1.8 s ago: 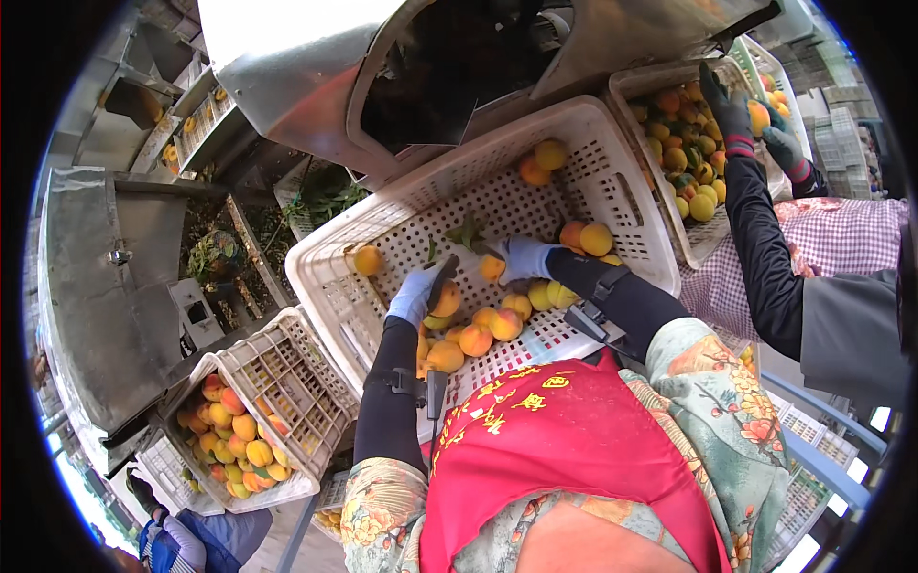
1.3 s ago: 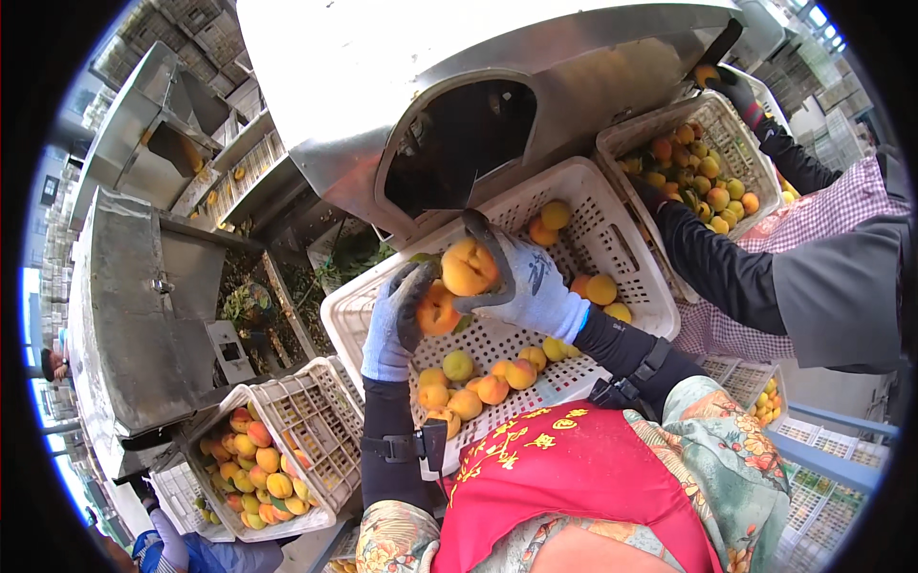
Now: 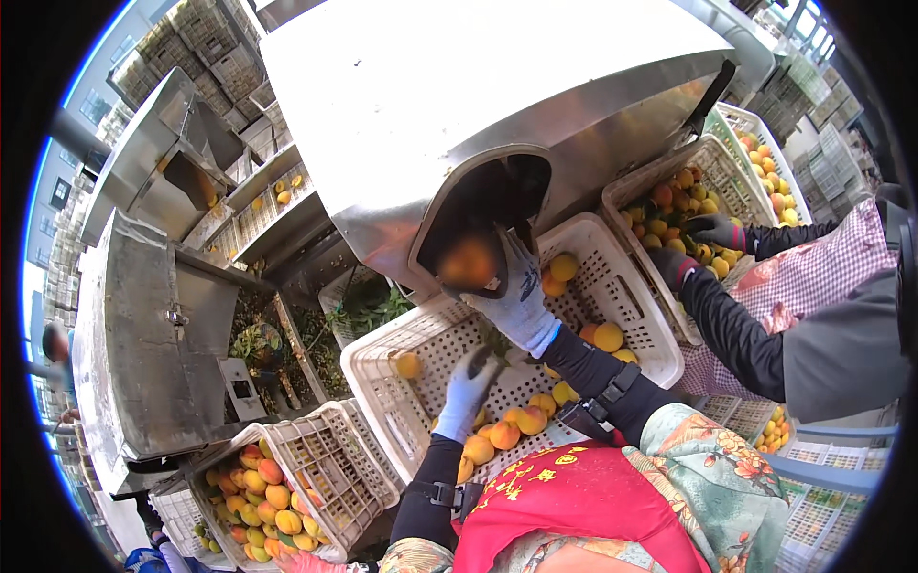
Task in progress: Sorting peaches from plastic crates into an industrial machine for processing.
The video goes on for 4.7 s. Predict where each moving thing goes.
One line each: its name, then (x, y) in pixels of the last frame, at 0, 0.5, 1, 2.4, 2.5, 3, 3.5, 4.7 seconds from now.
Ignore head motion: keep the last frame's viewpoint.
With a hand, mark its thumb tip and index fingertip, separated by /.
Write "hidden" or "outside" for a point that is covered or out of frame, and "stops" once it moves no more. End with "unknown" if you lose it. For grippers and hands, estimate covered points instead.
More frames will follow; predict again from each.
golden peach: (503, 434) (500, 418) (496, 399) (459, 356) (456, 331) (462, 327) (455, 226) hidden
orange peach: hidden hidden hidden (489, 354) (489, 354) (486, 353) (484, 352) (472, 254)
orange peach: hidden hidden hidden (494, 388) (494, 388) (494, 388) (494, 388) (472, 357)
left hand: (494, 363)/(488, 345) (539, 416)/(537, 388) (500, 354)/(516, 352) (419, 334)/(455, 321) (425, 333)/(449, 310) (418, 315)/(458, 297) (492, 356)/(475, 332) (511, 389)/(490, 352)
right hand: (451, 290)/(485, 219) (508, 327)/(504, 289) (524, 336)/(516, 327) (445, 240)/(472, 182) (451, 227)/(484, 174) (461, 363)/(468, 277) (454, 254)/(480, 191) (474, 282)/(478, 227)

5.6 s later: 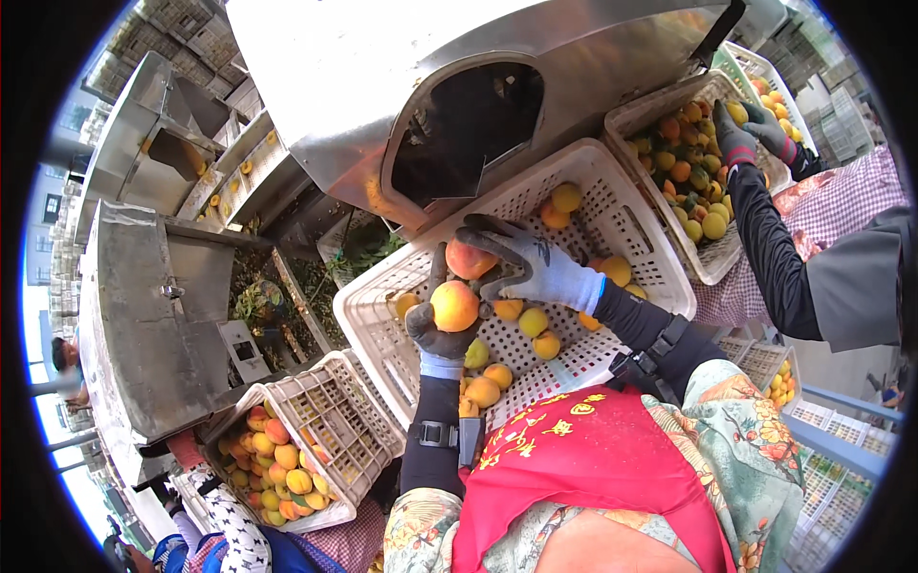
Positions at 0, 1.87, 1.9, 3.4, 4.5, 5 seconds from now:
orange peach: (453, 305) (449, 189) (436, 185) hidden hidden hidden
yellow peach: (567, 198) (567, 198) (567, 198) (481, 244) hidden hidden
yellow-green peach: (532, 322) (532, 322) (532, 322) (431, 263) (484, 244) (448, 176)
red-blushed peach: (508, 305) (508, 305) (508, 305) (461, 311) (473, 311) (457, 312)
left hand: (425, 312)/(446, 248) (457, 257)/(472, 249) (469, 264)/(474, 258) (409, 284)/(442, 257) (436, 262)/(454, 246) (407, 274)/(448, 266)
right hand: (489, 284)/(466, 233) (437, 218)/(460, 143) (433, 210)/(456, 137) (480, 288)/(481, 209) (467, 291)/(468, 203) (455, 210)/(462, 143)

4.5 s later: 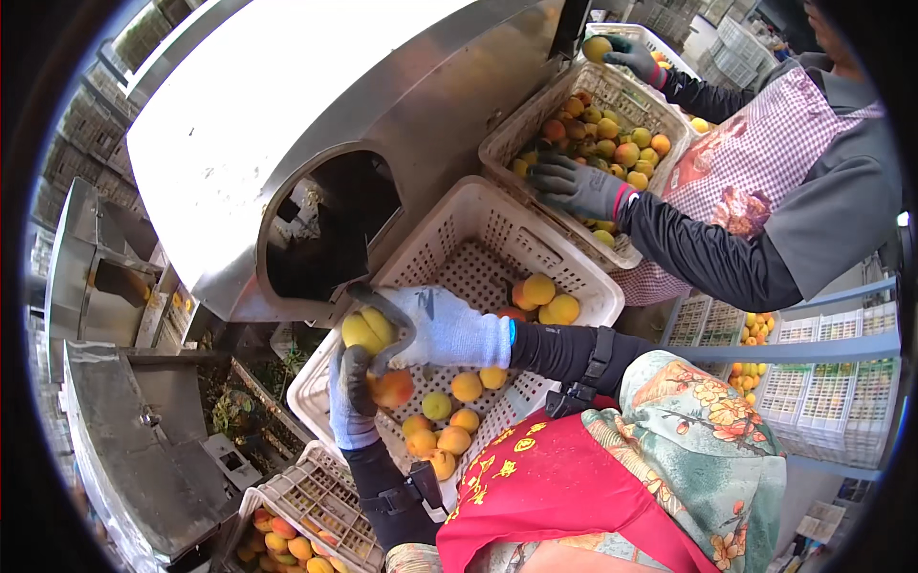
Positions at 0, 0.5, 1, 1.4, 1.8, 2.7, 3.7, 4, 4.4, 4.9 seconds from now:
yellow-green peach: (367, 331) (320, 274) hidden hidden hidden hidden hidden hidden hidden hidden
red-blushed peach: (390, 387) (391, 385) (346, 346) (355, 319) (301, 231) hidden hidden hidden hidden hidden
yellow-orange peach: (493, 375) (493, 375) (493, 375) (493, 375) (493, 375) (440, 319) hidden hidden hidden hidden
golden peach: (466, 387) (466, 387) (466, 387) (466, 387) (466, 387) (416, 339) (343, 354) (352, 345) (334, 278) hidden
left hand: (350, 349)/(367, 325) (337, 362)/(372, 343) (322, 352)/(352, 315) (324, 346)/(349, 317) (466, 365)/(445, 343) (400, 341)/(425, 322) (315, 360)/(344, 335) (323, 343)/(352, 310) (455, 358)/(443, 342) (489, 392)/(486, 385)
right hand: (381, 370)/(357, 288) (356, 293)/(338, 231) (387, 370)/(348, 308) (370, 349)/(353, 268) (320, 251)/(314, 186) (454, 335)/(431, 309) (314, 292)/(308, 216) (373, 375)/(340, 297) (348, 301)/(341, 231) (491, 314)/(479, 300)

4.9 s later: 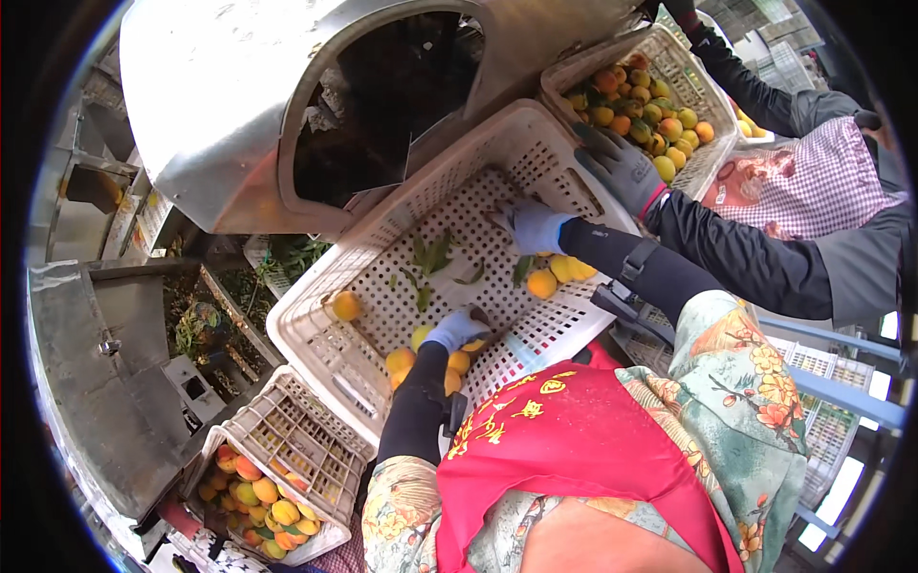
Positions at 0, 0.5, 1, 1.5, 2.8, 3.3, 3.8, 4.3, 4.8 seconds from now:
orange blushed peach: (473, 342) (482, 316) (434, 306) (390, 261) hidden hidden hidden hidden hidden
yellow-orange peach: hidden (486, 277) (418, 233) hidden hidden hidden hidden hidden hidden
orange peach: (541, 284) (541, 284) (541, 284) (541, 284) (541, 284) (440, 229) (416, 234) (400, 184) hidden
red and yellow peach: hidden hidden hidden (440, 267) (446, 260) (418, 279) (370, 278) (354, 273) (359, 272)
left hand: (486, 330)/(482, 321) (456, 265)/(480, 263) (364, 257)/(402, 223) (346, 265)/(381, 232) (468, 270)/(434, 257) (396, 273)/(414, 267) (324, 296)/(361, 244) (313, 289)/(346, 247) (314, 289)/(354, 247)
right hand: (510, 248)/(499, 231) (473, 260)/(448, 237) (422, 282)/(420, 176) (345, 135)/(369, 59) (354, 147)/(377, 68) (441, 250)/(444, 206) (423, 278)/(425, 175) (382, 228)/(423, 130) (344, 160)/(385, 58)

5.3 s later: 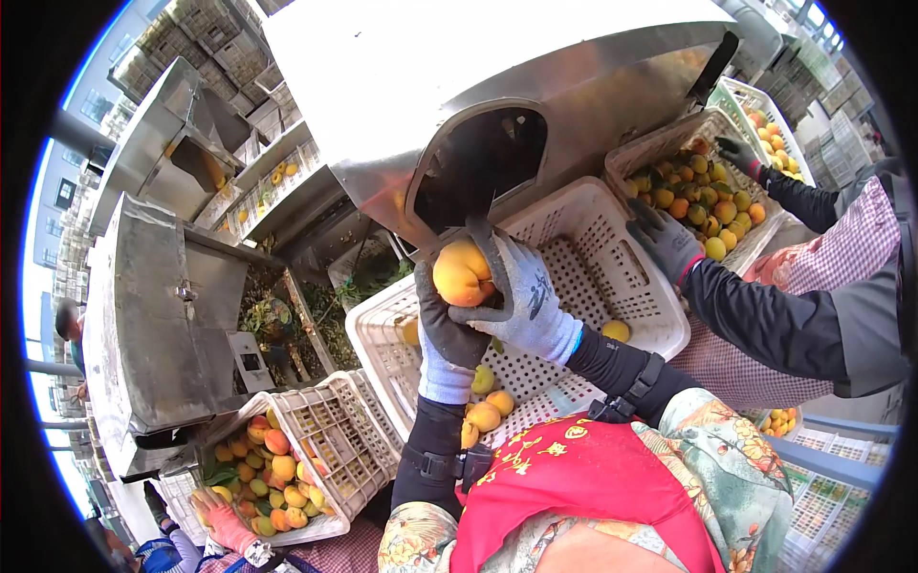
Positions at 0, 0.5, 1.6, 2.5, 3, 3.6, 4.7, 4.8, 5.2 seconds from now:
greenish peach: (480, 380) (487, 379) (438, 295) (440, 285) (478, 249) hidden hidden hidden hidden
yellow peach: (615, 332) (615, 332) (615, 332) (615, 332) (615, 332) (615, 332) (488, 271) (478, 254) hidden
golden peach: (499, 404) (499, 404) (499, 404) (499, 404) (499, 404) hidden (474, 320) (463, 305) (452, 281)
left hand: (417, 268)/(463, 245) (496, 389)/(483, 368) (394, 294)/(438, 269) (396, 287)/(440, 261) (433, 258)/(477, 254) (514, 417)/(520, 402) (445, 287)/(472, 279) (428, 282)/(460, 269) (419, 281)/(448, 264)
right hand: (460, 317)/(477, 222) (431, 175)/(458, 104) (491, 323)/(490, 249) (445, 317)/(445, 242) (460, 291)/(491, 208) (533, 291)/(534, 262) (485, 307)/(494, 225) (476, 291)/(493, 207) (448, 189)/(467, 128)

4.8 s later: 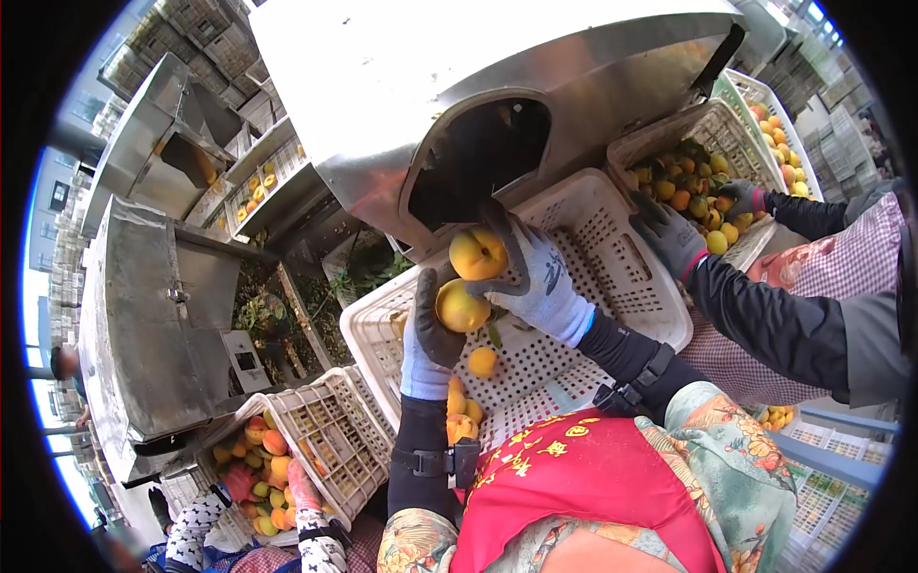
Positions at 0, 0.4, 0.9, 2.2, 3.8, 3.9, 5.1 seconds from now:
golden peach: (462, 305) (449, 279) (458, 277) hidden hidden hidden hidden
orange peach: (483, 362) (483, 362) (483, 362) (427, 341) (463, 334) (462, 336) (441, 151)
orange-red peach: hidden hidden hidden (471, 397) (464, 198) (465, 198) hidden
left hand: (425, 280)/(457, 265) (415, 278)/(445, 260) (412, 262)/(454, 241) (415, 340)/(414, 315) (460, 322)/(444, 286) (459, 323)/(443, 288) (474, 394)/(461, 377)
right hand: (475, 289)/(492, 202) (445, 182)/(465, 119) (461, 311)/(464, 220) (476, 390)/(468, 380) (455, 228)/(495, 168) (454, 228)/(495, 168) (435, 179)/(457, 114)

